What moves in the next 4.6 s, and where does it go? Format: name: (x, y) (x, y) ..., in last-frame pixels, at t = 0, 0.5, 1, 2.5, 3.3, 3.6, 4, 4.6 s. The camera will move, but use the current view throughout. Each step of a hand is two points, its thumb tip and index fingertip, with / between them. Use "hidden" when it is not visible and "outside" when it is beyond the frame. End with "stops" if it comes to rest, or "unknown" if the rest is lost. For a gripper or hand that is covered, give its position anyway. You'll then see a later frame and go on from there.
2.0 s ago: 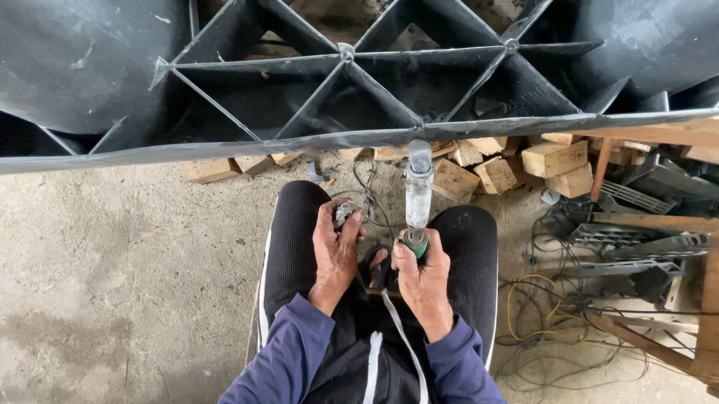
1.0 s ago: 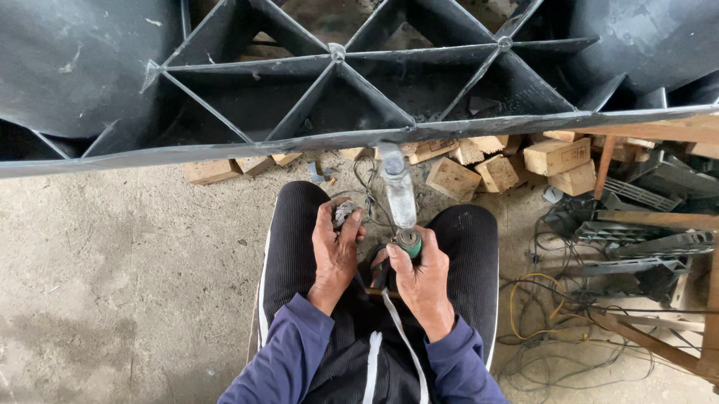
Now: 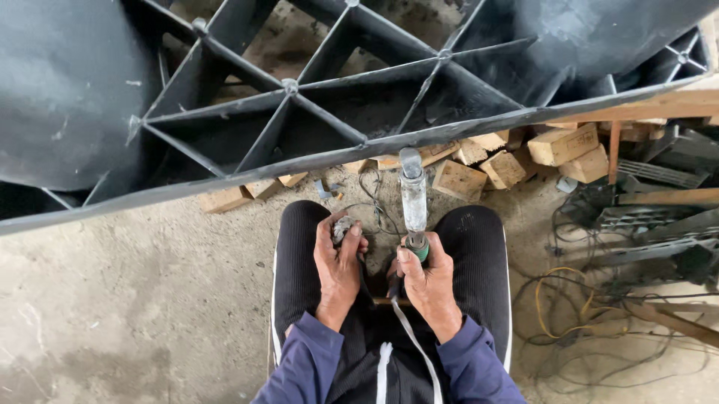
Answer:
soldering iron with green and black handle: (416, 229) (413, 224) (417, 221) (400, 221) (403, 223) (430, 235) (439, 236) (467, 231)
small crumpled grey rag: (343, 227) (341, 222) (351, 221) (348, 222) (347, 214) (380, 182) (411, 161) (459, 130)
left hand: (357, 224)/(349, 210) (333, 230)/(333, 202) (350, 238)/(337, 207) (356, 244)/(337, 217) (355, 237)/(333, 218) (386, 192)/(380, 178) (391, 193)/(397, 173) (455, 162)/(482, 126)
right hand: (401, 248)/(405, 246) (405, 245)/(406, 243) (405, 242)/(411, 233) (394, 241)/(403, 230) (396, 246)/(404, 239) (416, 255)/(412, 249) (425, 258)/(418, 247) (458, 254)/(438, 244)

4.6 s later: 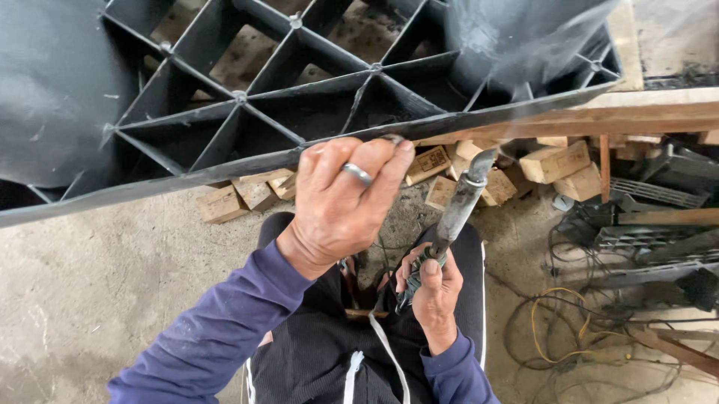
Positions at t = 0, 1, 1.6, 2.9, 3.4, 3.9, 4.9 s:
soldering iron with green and black handle: (443, 240) (434, 228) (479, 279) (470, 299) (455, 291) (468, 278) (448, 270)
small crumpled grey rag: (392, 141) (443, 46) (327, 74) (434, 342) hidden hidden hidden
left hand: (395, 171)/(409, 137) (456, 53)/(454, 34) (319, 92)/(327, 74) (461, 356)/(450, 340) (441, 340)/(441, 333) (460, 303)/(467, 306) (441, 293)/(451, 293)
right hand: (432, 263)/(417, 254) (423, 250)/(416, 246) (461, 310)/(458, 285) (478, 348)/(479, 304) (459, 333)/(461, 294) (469, 309)/(484, 267) (451, 299)/(465, 258)

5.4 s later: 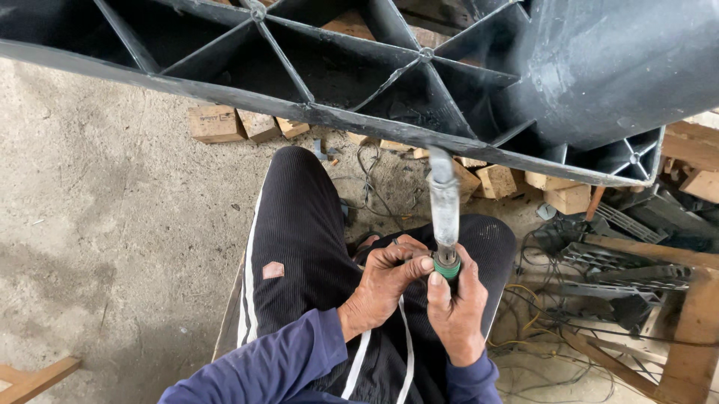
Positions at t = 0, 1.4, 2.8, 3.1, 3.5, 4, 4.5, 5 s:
soldering iron with green and black handle: (446, 247) (420, 242) (407, 233) (401, 234) (423, 245) (418, 240) (417, 241) (403, 234)
left hand: (427, 264)/(432, 265) (404, 257)/(408, 259) (392, 250)/(396, 251) (390, 250)/(394, 252) (406, 262)/(409, 263) (401, 256)/(404, 258) (400, 257)/(403, 259) (391, 250)/(393, 253)
right hand: (435, 271)/(452, 245) (407, 264)/(424, 239) (397, 257)/(413, 228) (394, 257)/(410, 229) (410, 269)/(424, 245) (406, 262)/(423, 237) (406, 263)/(423, 238) (396, 255)/(410, 229)

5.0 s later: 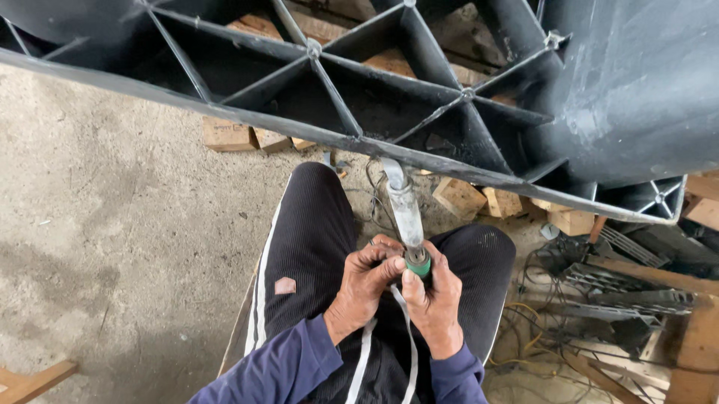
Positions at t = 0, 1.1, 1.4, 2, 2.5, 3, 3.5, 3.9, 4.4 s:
soldering iron with green and black handle: (415, 247) (419, 249) (409, 245) (421, 251) (414, 253) (428, 262) (446, 270) (419, 251) (409, 257)
left hand: (402, 262)/(404, 265) (405, 264)/(406, 265) (398, 261)/(400, 262) (406, 268)/(410, 266) (403, 271)/(410, 272) (412, 279)/(417, 282) (424, 287)/(426, 289) (407, 272)/(410, 271) (398, 274)/(402, 275)
right hand: (407, 268)/(421, 242) (410, 270)/(424, 245) (402, 268)/(415, 242) (411, 271)/(426, 246) (407, 277)/(423, 250) (417, 286)/(435, 259) (432, 293)/(446, 266) (413, 275)/(427, 249) (405, 280)/(418, 252)

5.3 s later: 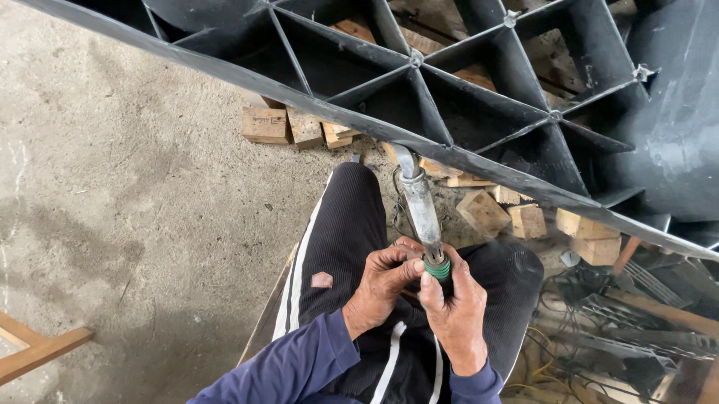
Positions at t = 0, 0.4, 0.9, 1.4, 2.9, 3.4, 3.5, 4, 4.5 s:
soldering iron with green and black handle: (431, 246) (427, 243) (421, 241) (422, 241) (427, 247) (425, 283) (425, 278) (438, 253) (424, 283)
small crumpled grey rag: hidden hidden hidden hidden hidden (348, 241) (343, 214) (341, 170) (340, 160)
left hand: (421, 265)/(427, 265) (416, 263)/(423, 261) (411, 259)/(418, 260) (412, 260)/(419, 258) (417, 265)/(424, 267) (353, 256)/(350, 226) (339, 232)/(337, 202) (335, 185)/(331, 156) (331, 183)/(326, 148)
right hand: (423, 271)/(439, 246) (418, 269)/(434, 243) (413, 265)/(429, 239) (411, 264)/(431, 237) (417, 271)/(435, 245) (420, 311)/(438, 280) (422, 307)/(441, 275) (435, 289)/(455, 253) (450, 315)/(406, 312)

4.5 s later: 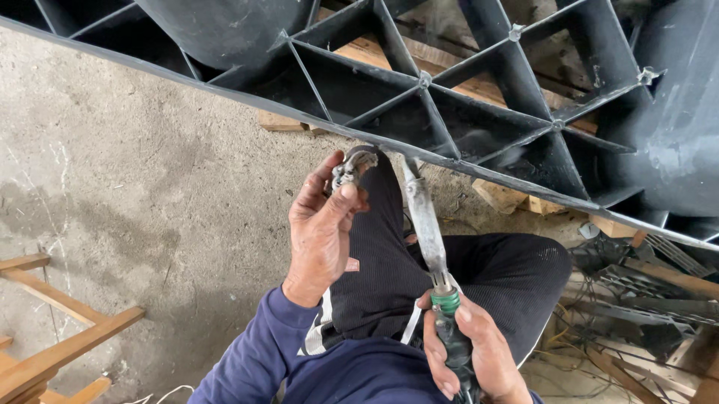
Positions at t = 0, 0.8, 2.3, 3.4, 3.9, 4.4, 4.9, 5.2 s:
soldering iron with green and black handle: (439, 276) (469, 295) outside outside outside outside outside outside
small crumpled grey rag: (354, 166) (453, 176) (629, 208) outside outside outside outside hidden
left hand: (347, 190)/(341, 156) (445, 178)/(438, 175) (620, 198)/(612, 204) outside outside outside outside outside
right hand: (465, 305)/(424, 304) (479, 330)/(452, 312) outside outside outside outside outside outside

